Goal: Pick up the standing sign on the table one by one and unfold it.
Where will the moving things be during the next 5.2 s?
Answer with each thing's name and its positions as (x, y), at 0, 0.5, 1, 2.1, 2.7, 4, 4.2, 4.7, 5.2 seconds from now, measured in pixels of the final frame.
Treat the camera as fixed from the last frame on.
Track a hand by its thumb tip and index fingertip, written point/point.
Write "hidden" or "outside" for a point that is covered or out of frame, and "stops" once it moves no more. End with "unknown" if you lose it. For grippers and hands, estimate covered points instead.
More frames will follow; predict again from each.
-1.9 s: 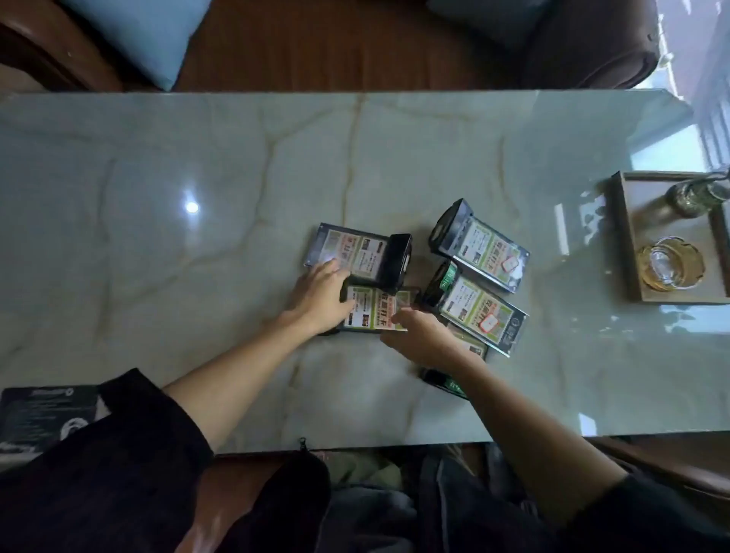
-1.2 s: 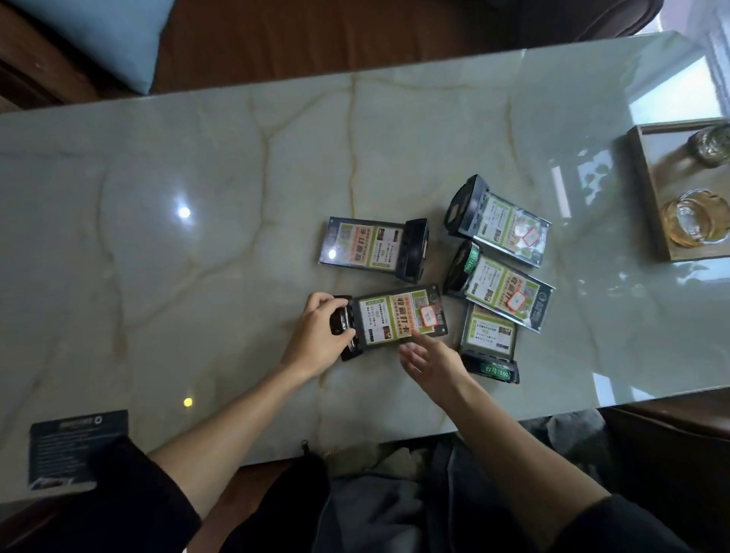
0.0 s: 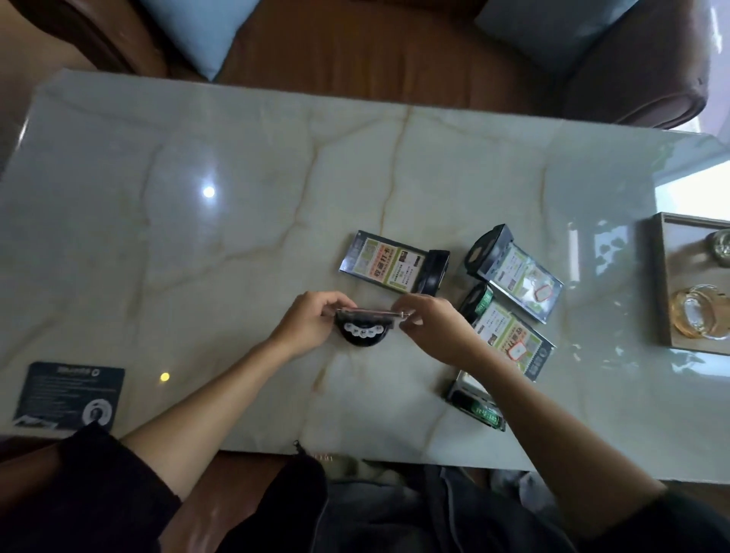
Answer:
acrylic sign with black base: (394, 265) (390, 267) (391, 248) (403, 255) stops
acrylic sign with black base: (516, 275) (516, 275) (516, 275) (516, 275) (519, 282) (536, 211) (526, 206) (511, 214) (516, 210)
left hand: (334, 315)/(354, 310) (371, 272)/(365, 278) (377, 251)/(370, 254) (398, 205)/(404, 203) (560, 266)/(559, 243) (536, 190)/(525, 193) (520, 191)/(511, 195) (499, 203)/(493, 208) (519, 272)/(497, 280)
right hand: (408, 318)/(393, 312) (403, 259)/(402, 235) (416, 239)/(410, 236) (444, 252)/(441, 236) (557, 291)/(556, 295) (570, 216)/(572, 203) (566, 205)/(560, 193) (552, 212)/(537, 223) (555, 281)/(560, 276)

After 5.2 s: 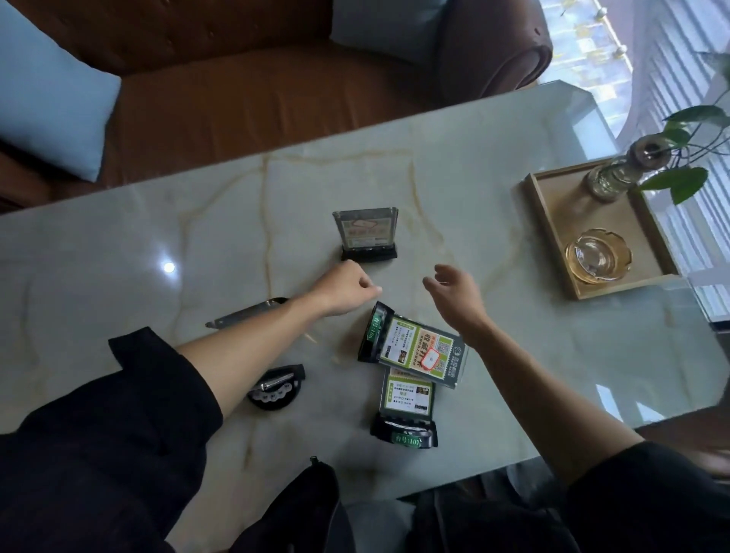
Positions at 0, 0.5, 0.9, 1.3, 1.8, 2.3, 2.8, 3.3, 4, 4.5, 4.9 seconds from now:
acrylic sign with black base: (413, 345) (414, 347) (409, 332) (400, 294) (388, 288) (362, 282) stops
acrylic sign with black base: (407, 406) (407, 406) (407, 406) (407, 406) (407, 406) (407, 406) (407, 406) (416, 390) (427, 337) (419, 338) (422, 344)
left hand: (385, 291)/(368, 306) (421, 362)/(431, 321) (423, 341)/(428, 315) (411, 275)/(407, 272) (378, 278)/(372, 273) (352, 276)/(345, 277) (399, 335)/(383, 330) (412, 366)/(390, 349) (412, 315)/(403, 318) (405, 328)/(394, 330) (404, 336)/(395, 329)
right hand: (429, 284)/(440, 273) (463, 374)/(462, 386) (453, 364)/(453, 359) (457, 287)/(452, 278) (426, 259)/(417, 251) (393, 265)/(378, 255) (427, 316)/(438, 294) (439, 370)/(456, 367) (446, 321)/(441, 315) (445, 325)/(441, 327) (440, 334)/(438, 325)

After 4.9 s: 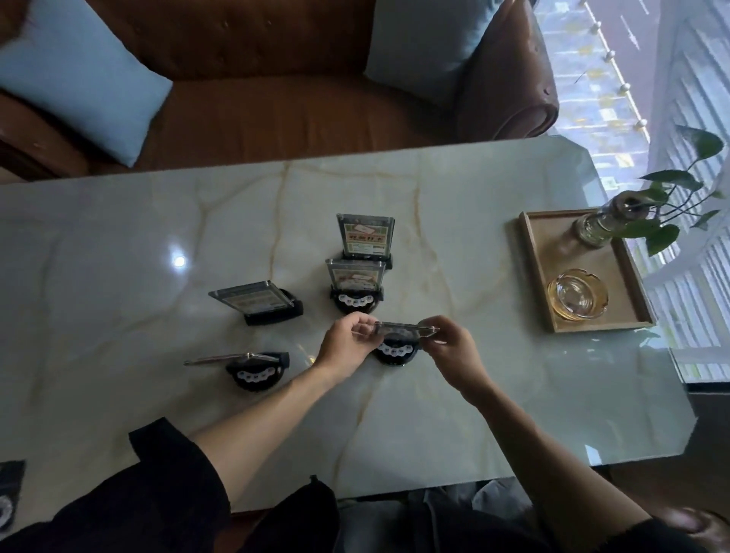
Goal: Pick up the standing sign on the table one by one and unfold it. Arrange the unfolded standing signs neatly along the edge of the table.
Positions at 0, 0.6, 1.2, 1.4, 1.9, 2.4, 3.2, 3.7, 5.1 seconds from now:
acrylic sign with black base: (398, 341) (398, 341) (425, 322) (452, 293) (511, 155) (547, 105) (539, 146) (538, 144) (562, 136)
left hand: (385, 336)/(379, 329) (376, 345)/(370, 333) (426, 301)/(415, 305) (459, 267)/(445, 268) (542, 112)/(528, 118) (574, 65)/(568, 65) (566, 108)/(559, 109) (562, 112)/(547, 93) (368, 277)/(365, 261)
right hand: (419, 341)/(418, 332) (422, 347)/(428, 329) (453, 309)/(446, 306) (491, 271)/(483, 268) (573, 111)/(575, 124) (620, 50)/(621, 62) (603, 103)/(607, 111) (609, 114)/(604, 95) (385, 235)/(365, 225)

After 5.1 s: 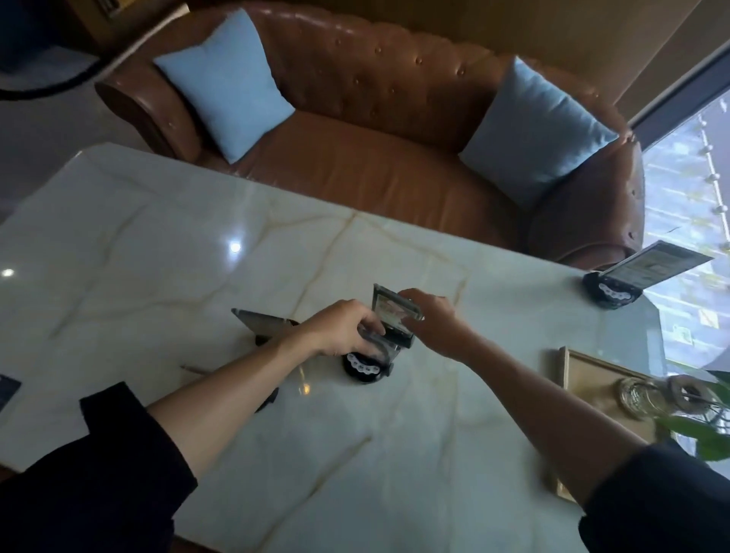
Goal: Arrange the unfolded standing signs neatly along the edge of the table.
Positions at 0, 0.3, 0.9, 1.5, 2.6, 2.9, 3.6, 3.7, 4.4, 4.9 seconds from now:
acrylic sign with black base: (262, 398) (262, 398) (262, 398) (262, 398) (262, 398) (262, 398) (246, 367) (256, 347) (372, 226) (394, 214)
acrylic sign with black base: (266, 325) (266, 325) (266, 325) (266, 325) (266, 325) (266, 325) (327, 317) (345, 302) (434, 232) (441, 231)
acrylic sign with black base: (396, 315) (403, 311) (535, 264) (561, 256) stops
acrylic sign with black base: (371, 353) (374, 344) (458, 267) (507, 243) stops
left hand: (378, 354)/(382, 336) (379, 330)/(386, 323) (474, 244)/(477, 243) (522, 222)/(527, 221) (343, 242)/(336, 229) (257, 314)/(252, 286) (222, 349)/(230, 343) (233, 327)/(241, 322) (371, 199)/(375, 196) (393, 185)/(400, 184)
right hand: (411, 319)/(396, 302) (428, 301)/(412, 297) (577, 249)/(564, 242) (601, 243)/(590, 237) (439, 234)/(445, 211) (303, 294)/(312, 264) (308, 297)/(301, 301) (329, 282)/(322, 286) (453, 198)/(447, 200) (461, 199)/(458, 204)

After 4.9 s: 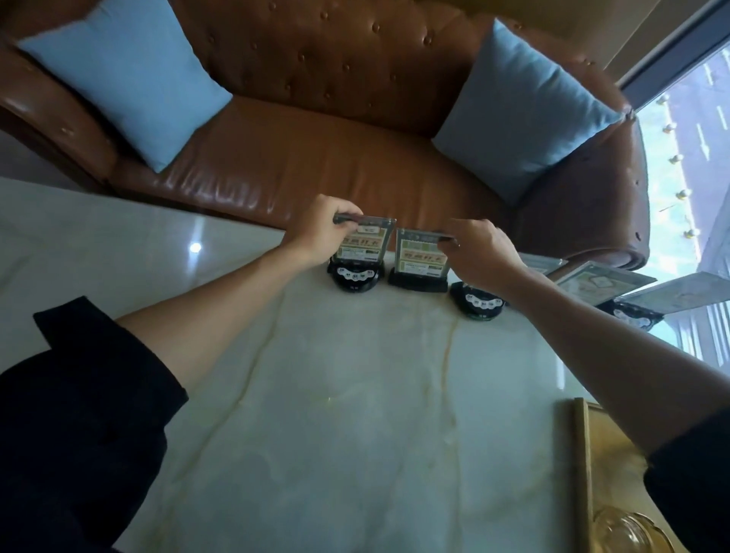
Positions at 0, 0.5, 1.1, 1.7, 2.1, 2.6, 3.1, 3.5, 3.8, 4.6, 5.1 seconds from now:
acrylic sign with black base: (422, 260) (428, 265) (449, 261) stops
acrylic sign with black base: (595, 285) (595, 285) (595, 285) (591, 295) (602, 304) (632, 310) (635, 298) (649, 293) (660, 293) (670, 294) (664, 297)
acrylic sign with black base: (662, 300) (662, 300) (662, 300) (646, 301) (644, 301) (653, 302) (659, 301) (672, 303) (680, 305) (692, 306) outside
left hand: (354, 224)/(364, 222) (350, 226)/(350, 207) (563, 250)/(559, 226) (623, 288)/(624, 264) (614, 287)/(633, 295) (624, 294)/(640, 299) (626, 274)/(666, 258) (638, 269)/(662, 264) (645, 267)/(668, 263) (638, 270)/(661, 264) (563, 277)/(562, 244)
right hand: (449, 239)/(444, 243) (469, 250)/(457, 250) (638, 255)/(632, 231) outside outside/(711, 271) outside/(709, 269) outside/(710, 270) outside/(709, 271) outside/(714, 272) outside/(717, 275) (690, 243)/(670, 228)

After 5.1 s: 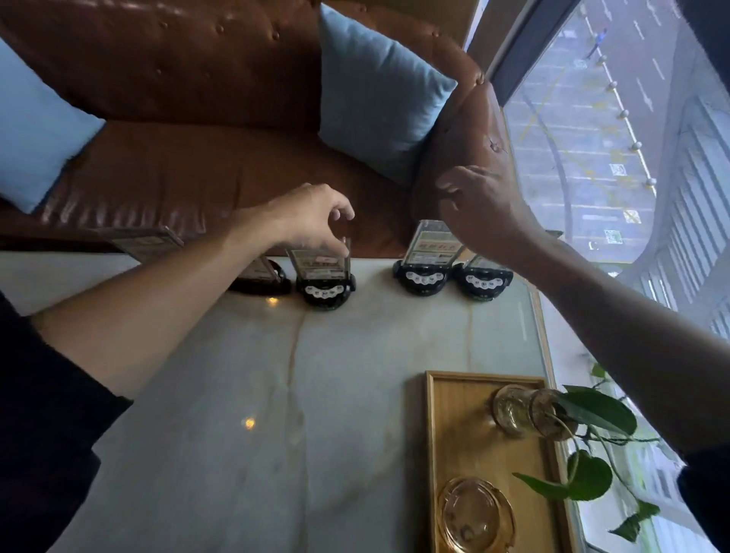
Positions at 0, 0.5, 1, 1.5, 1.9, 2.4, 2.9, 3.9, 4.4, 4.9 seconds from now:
acrylic sign with black base: (261, 276) (261, 276) (261, 276) (261, 276) (261, 276) (261, 276) (238, 267) (272, 276) (292, 253) (290, 256)
acrylic sign with black base: (323, 273) (329, 264) (365, 255) (366, 253) (364, 254) (362, 255) (355, 266) stops
left hand: (342, 256)/(347, 222) (315, 239)/(324, 233) (355, 230)/(365, 224) (349, 229)/(357, 225) (336, 222)/(346, 223) (331, 226)/(337, 223) (219, 235)/(218, 241) (247, 250)/(253, 232) (267, 234)/(268, 228) (249, 231)/(252, 212)
right hand: (441, 201)/(432, 188) (358, 234)/(351, 236) (399, 225)/(390, 226) (391, 221)/(385, 221) (395, 226)/(389, 224) (394, 228)/(386, 223) (258, 226)/(260, 233) (288, 233)/(298, 241) (316, 222)/(316, 226) (319, 223)/(313, 226)

